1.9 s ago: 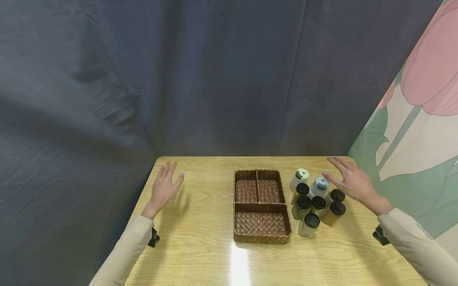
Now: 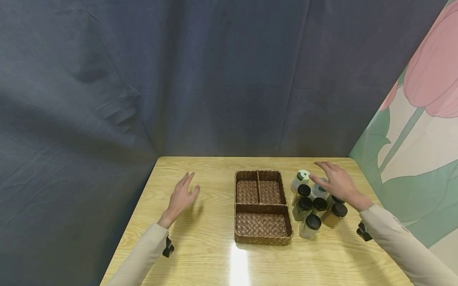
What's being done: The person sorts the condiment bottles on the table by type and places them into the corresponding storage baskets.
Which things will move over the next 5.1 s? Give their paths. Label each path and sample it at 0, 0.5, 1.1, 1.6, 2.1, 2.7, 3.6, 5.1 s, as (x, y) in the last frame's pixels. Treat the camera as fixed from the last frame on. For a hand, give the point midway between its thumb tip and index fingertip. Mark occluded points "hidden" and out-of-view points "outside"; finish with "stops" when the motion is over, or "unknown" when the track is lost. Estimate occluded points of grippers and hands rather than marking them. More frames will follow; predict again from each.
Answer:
right hand: (318, 170) (315, 170) (314, 172) (309, 172) (306, 172) stops

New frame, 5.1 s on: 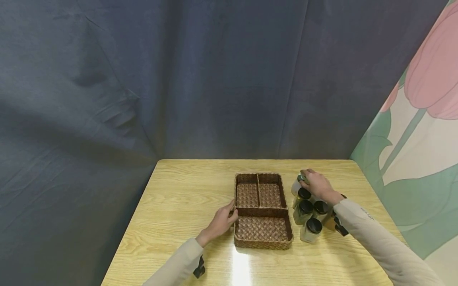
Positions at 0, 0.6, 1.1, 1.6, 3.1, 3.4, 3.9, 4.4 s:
clear shaker with pale green lid: (299, 183) (298, 183) (298, 182) (298, 182) (296, 176) (294, 173) (291, 169) (283, 169)
right hand: (305, 177) (305, 177) (306, 179) (307, 179) (303, 167) (302, 163) (298, 160) (290, 160)

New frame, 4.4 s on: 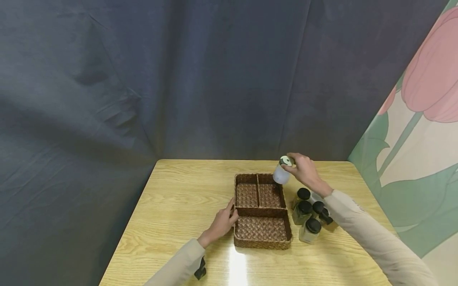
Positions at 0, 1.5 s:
clear shaker with pale green lid: (283, 170) (259, 172)
right hand: (290, 160) (263, 162)

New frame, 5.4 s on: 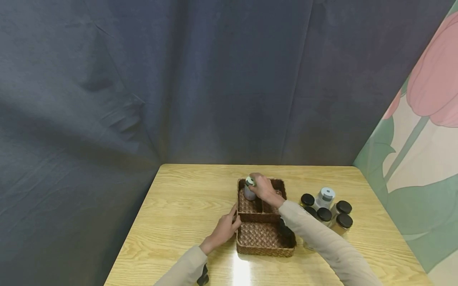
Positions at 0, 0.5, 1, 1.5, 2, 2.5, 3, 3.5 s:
right hand: (255, 180) (255, 180) (257, 180) (263, 179) (266, 180) (267, 181) (270, 179) (273, 179)

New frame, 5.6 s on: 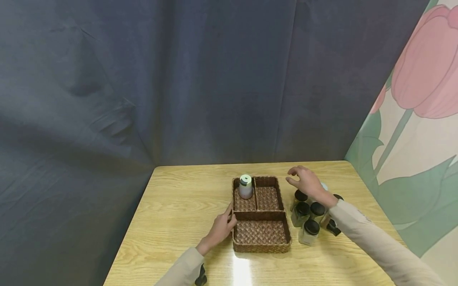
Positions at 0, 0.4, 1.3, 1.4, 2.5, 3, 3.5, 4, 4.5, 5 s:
right hand: (293, 178) (296, 179) (311, 178) (313, 177) (323, 192) (323, 191) stops

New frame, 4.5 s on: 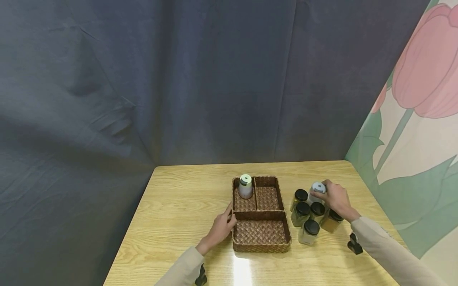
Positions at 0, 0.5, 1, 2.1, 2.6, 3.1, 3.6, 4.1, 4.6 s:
clear shaker with light blue lid: (317, 192) (315, 191) (315, 188) (308, 177) (303, 175) (298, 174) (293, 174) (288, 175) (283, 177)
right hand: (322, 191) (321, 189) (320, 184) (314, 172) (309, 169) (304, 167) (299, 167) (293, 169) (287, 171)

